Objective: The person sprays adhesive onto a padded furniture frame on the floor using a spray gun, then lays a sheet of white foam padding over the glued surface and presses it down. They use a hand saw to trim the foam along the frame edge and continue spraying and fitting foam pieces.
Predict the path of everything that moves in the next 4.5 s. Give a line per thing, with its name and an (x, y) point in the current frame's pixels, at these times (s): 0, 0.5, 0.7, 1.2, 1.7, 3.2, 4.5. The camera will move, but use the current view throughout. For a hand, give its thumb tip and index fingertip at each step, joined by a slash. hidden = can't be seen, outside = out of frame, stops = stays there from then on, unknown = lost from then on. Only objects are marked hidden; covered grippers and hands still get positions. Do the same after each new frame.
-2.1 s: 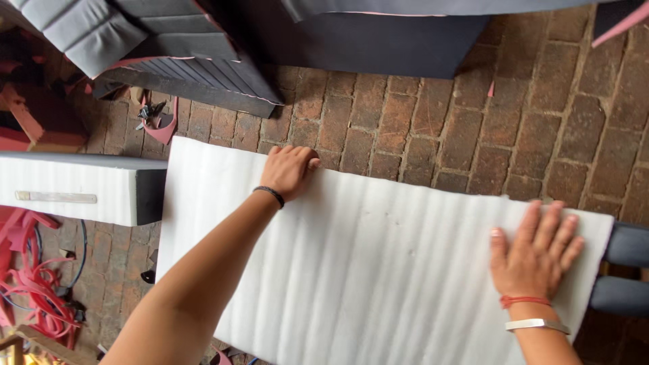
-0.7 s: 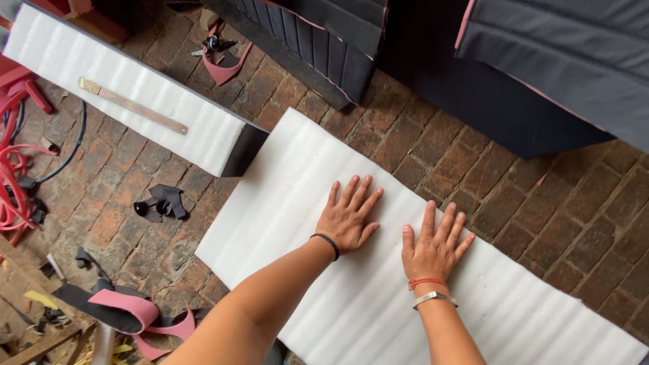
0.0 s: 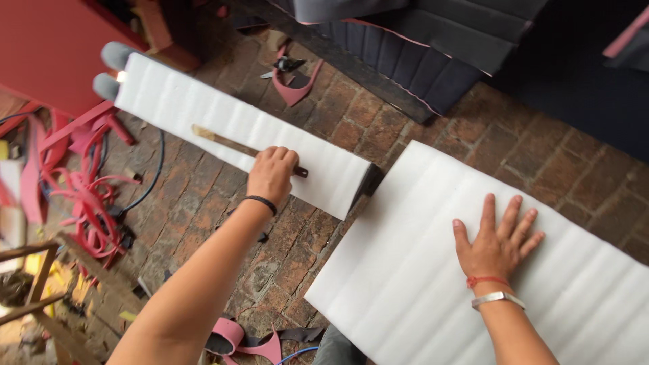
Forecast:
flat metal saw blade: (248, 151) (450, 221) (498, 249) (606, 266) (569, 252) (508, 352) (526, 309)
large white foam sheet: (477, 279) (477, 279) (477, 279) (506, 338) (513, 346) (512, 337) (458, 353)
left hand: (286, 168)/(295, 161) (454, 160)/(447, 161) (493, 179)/(484, 168) (493, 226)/(498, 216) (500, 232)/(499, 218) (414, 236)/(413, 208) (346, 248)/(312, 254)
right hand: (455, 223)/(490, 195) (447, 284)/(440, 272) (497, 317)/(488, 309) (571, 321)/(562, 319) (544, 305)/(571, 288) outside outside

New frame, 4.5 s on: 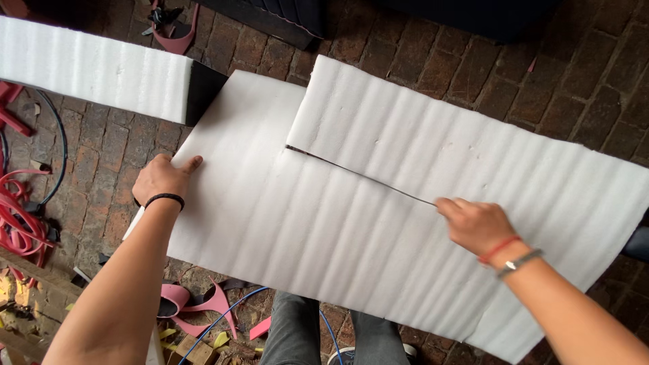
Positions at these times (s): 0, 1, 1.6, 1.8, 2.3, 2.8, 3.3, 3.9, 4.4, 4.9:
flat metal saw blade: (371, 179) hidden hidden hidden (492, 261) (545, 230) hidden hidden (412, 176) (273, 141)
large white foam sheet: (350, 248) (302, 298) (506, 109) outside outside hidden hidden hidden hidden hidden
left hand: (203, 160)/(174, 174) (171, 207)/(138, 218) outside outside (503, 213)/(530, 203) (533, 233)/(572, 229) (473, 210)/(511, 203) (349, 164)/(381, 158) (354, 151)/(382, 138) (355, 136)/(394, 118)

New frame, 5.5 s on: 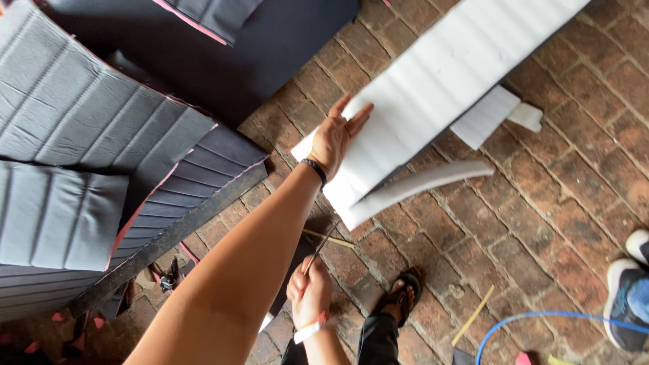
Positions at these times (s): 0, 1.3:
flat metal saw blade: (319, 247) (291, 137)
left hand: (343, 119)/(351, 91) (316, 156)/(320, 163)
right hand: (314, 259)/(310, 271) (314, 152)/(310, 135)

